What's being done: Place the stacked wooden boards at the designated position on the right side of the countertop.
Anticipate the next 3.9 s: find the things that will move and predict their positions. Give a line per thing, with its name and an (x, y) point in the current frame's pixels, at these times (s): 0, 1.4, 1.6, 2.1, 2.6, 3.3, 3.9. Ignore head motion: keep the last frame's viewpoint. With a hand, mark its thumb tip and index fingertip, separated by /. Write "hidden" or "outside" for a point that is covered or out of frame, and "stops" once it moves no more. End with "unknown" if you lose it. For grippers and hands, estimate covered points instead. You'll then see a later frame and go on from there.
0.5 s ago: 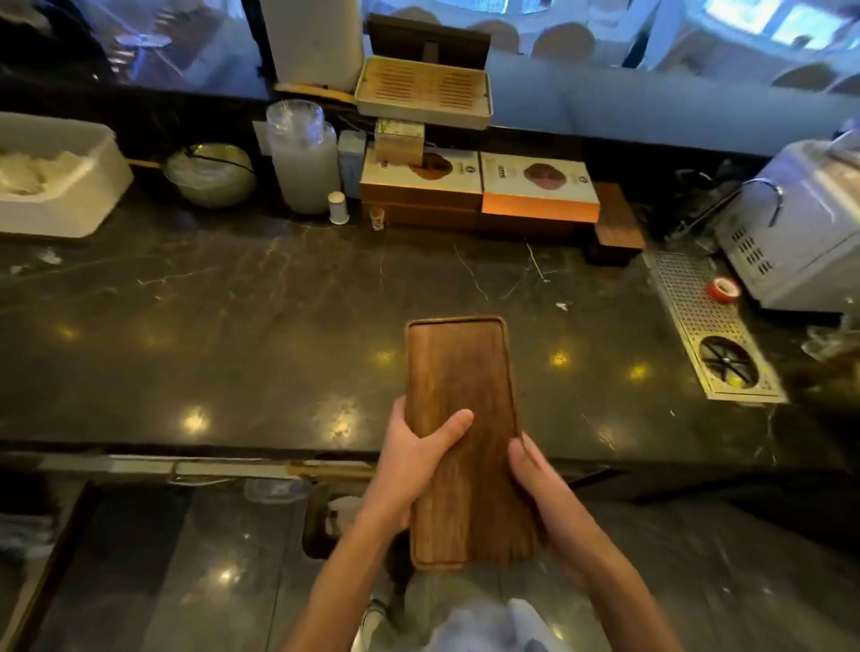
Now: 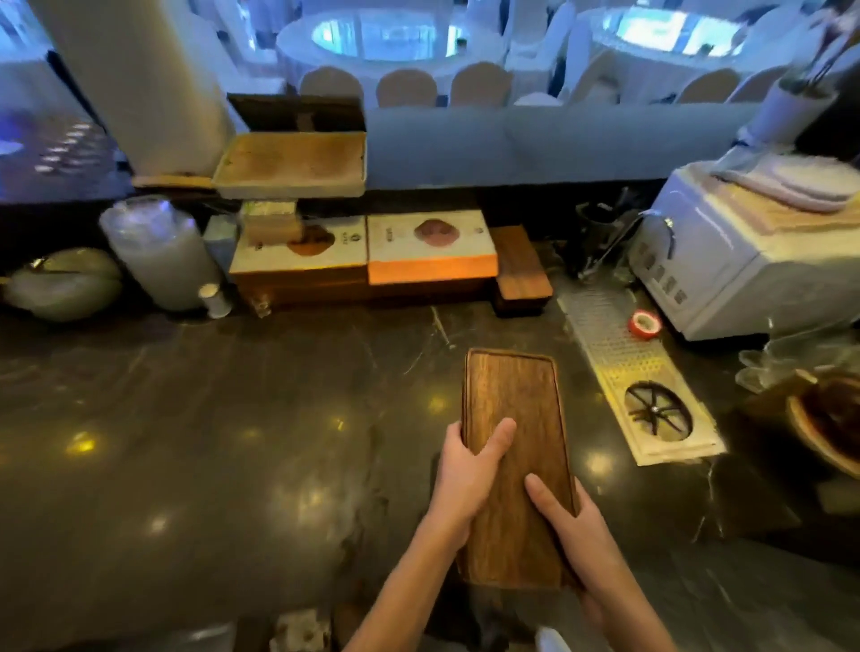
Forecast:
stack of rectangular wooden boards: (515, 464) (521, 240) (522, 241) (523, 240) (521, 243) (526, 230) (525, 233)
left hand: (512, 419)/(477, 408) (523, 272)/(513, 268) (525, 272)/(506, 266) (527, 260)/(525, 265) (526, 266)/(518, 276) (538, 285)/(517, 257) (528, 292)/(525, 254)
right hand: (526, 479)/(535, 461) (524, 245)/(535, 243) (524, 246)/(532, 245) (527, 240)/(530, 241) (530, 240)/(530, 240) (548, 265)/(547, 244) (535, 280)/(538, 250)

